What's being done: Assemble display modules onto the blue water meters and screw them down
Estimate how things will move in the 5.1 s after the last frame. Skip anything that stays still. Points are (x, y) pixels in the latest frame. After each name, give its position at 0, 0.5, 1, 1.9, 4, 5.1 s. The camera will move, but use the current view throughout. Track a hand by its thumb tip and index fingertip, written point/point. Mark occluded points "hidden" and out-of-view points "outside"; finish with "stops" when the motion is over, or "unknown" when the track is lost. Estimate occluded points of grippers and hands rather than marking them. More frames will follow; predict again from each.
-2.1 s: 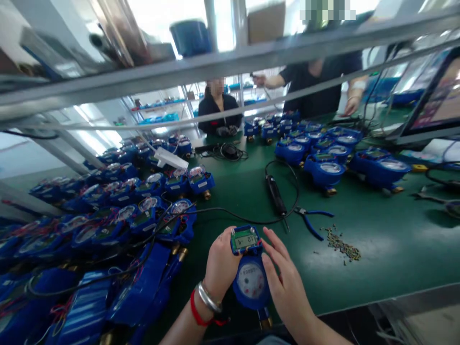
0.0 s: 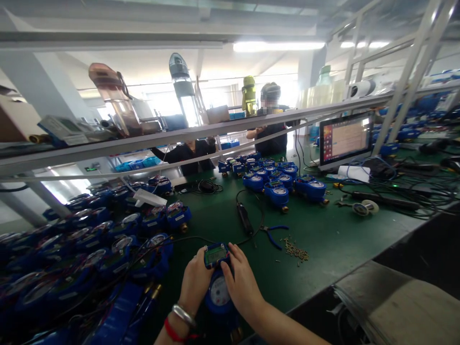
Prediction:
left hand: (211, 260)/(210, 249) (212, 264)/(209, 254) (213, 264)/(209, 257) (205, 260)/(211, 250) (217, 267)/(212, 255) (219, 270)/(213, 253)
right hand: (224, 262)/(223, 248) (221, 261)/(224, 248) (218, 262)/(223, 242) (215, 272)/(213, 240) unknown

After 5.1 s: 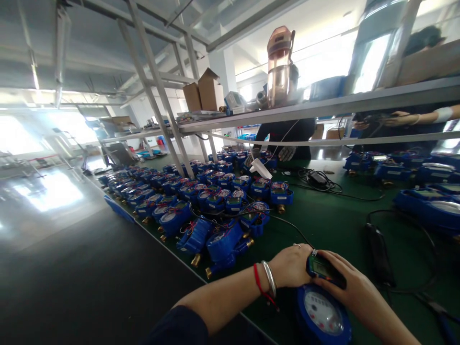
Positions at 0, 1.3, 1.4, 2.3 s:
green LCD display module: (325, 268) (315, 265) stops
left hand: (319, 284)/(315, 259) (244, 215)/(242, 213) (245, 215)/(243, 212) unknown
right hand: (317, 277)/(317, 254) (317, 275)/(315, 243) (319, 275)/(317, 243) (331, 284)/(327, 250)

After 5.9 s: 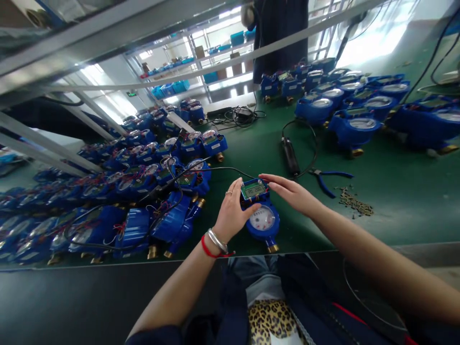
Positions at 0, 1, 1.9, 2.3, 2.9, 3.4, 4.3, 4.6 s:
left hand: (259, 203)/(242, 178) (260, 199)/(247, 171) (254, 196)/(237, 174) (258, 196)/(245, 171) (253, 197)/(247, 170) (252, 197)/(247, 172) stops
right hand: (271, 184)/(261, 176) (261, 196)/(254, 176) (269, 186)/(260, 179) (257, 183)/(252, 179) (258, 183)/(254, 182) (263, 183)/(258, 179) (257, 200)/(256, 200) (258, 199)/(254, 203)

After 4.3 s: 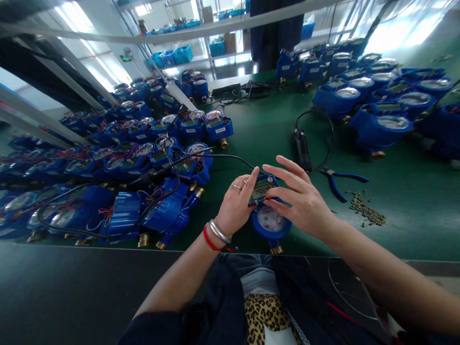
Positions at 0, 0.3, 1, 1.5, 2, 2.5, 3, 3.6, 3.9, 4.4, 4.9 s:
left hand: (259, 197)/(259, 169) (258, 197)/(262, 169) (255, 198)/(246, 166) (256, 198)/(246, 168) (255, 198)/(250, 167) (251, 197)/(253, 172) (256, 197)/(254, 170) (257, 196)/(253, 180) (256, 198)/(252, 180) (256, 197)/(253, 181) (260, 198)/(236, 165)
right hand: (268, 200)/(267, 201) (270, 200)/(264, 204) (285, 192)/(275, 181) (275, 192)/(270, 195) (273, 190)/(262, 201) (293, 186)/(278, 190) (267, 192)/(267, 193) (268, 191)/(264, 199) (270, 191)/(268, 188) (267, 201)/(258, 175) (273, 199)/(259, 174)

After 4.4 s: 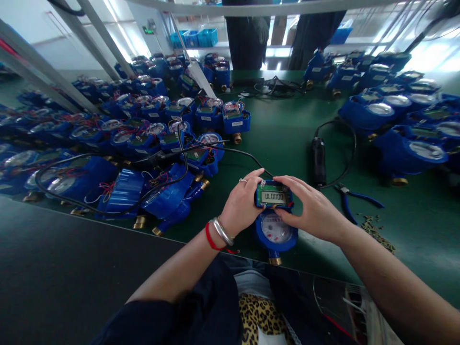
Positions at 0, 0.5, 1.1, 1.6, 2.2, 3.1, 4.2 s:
green LCD display module: (273, 196) (278, 195) (279, 196) (283, 194) (278, 193) (276, 191) (272, 192)
left hand: (265, 202)/(266, 185) (270, 204)/(251, 164) (261, 200)/(262, 184) (268, 202)/(266, 185) (269, 202)/(268, 180) (268, 206)/(270, 189) (258, 204)/(266, 179)
right hand: (279, 209)/(274, 179) (284, 208)/(275, 178) (285, 210)/(275, 177) (293, 209)/(280, 174) (287, 203)/(275, 175) (269, 203)/(273, 177) (264, 204)/(266, 179)

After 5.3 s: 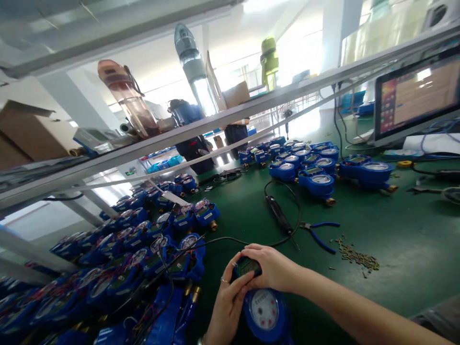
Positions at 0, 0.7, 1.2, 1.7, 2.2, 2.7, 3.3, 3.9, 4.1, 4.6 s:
left hand: (245, 287)/(254, 274) (249, 286)/(258, 273) (248, 287)/(258, 274) (248, 286)/(258, 274) (241, 289)/(250, 278) (250, 286)/(258, 274) (257, 282)/(261, 273) (245, 279)/(255, 262) (245, 279)/(255, 262) (234, 277)/(236, 264)
right hand: (246, 294)/(238, 260) (252, 287)/(240, 257) (260, 257)/(250, 249) (265, 250)/(254, 248) (259, 252)/(247, 247) (262, 266)/(251, 248) (260, 270)/(251, 249) (256, 273)/(250, 250) (255, 275)/(250, 252) (255, 275)/(251, 254)

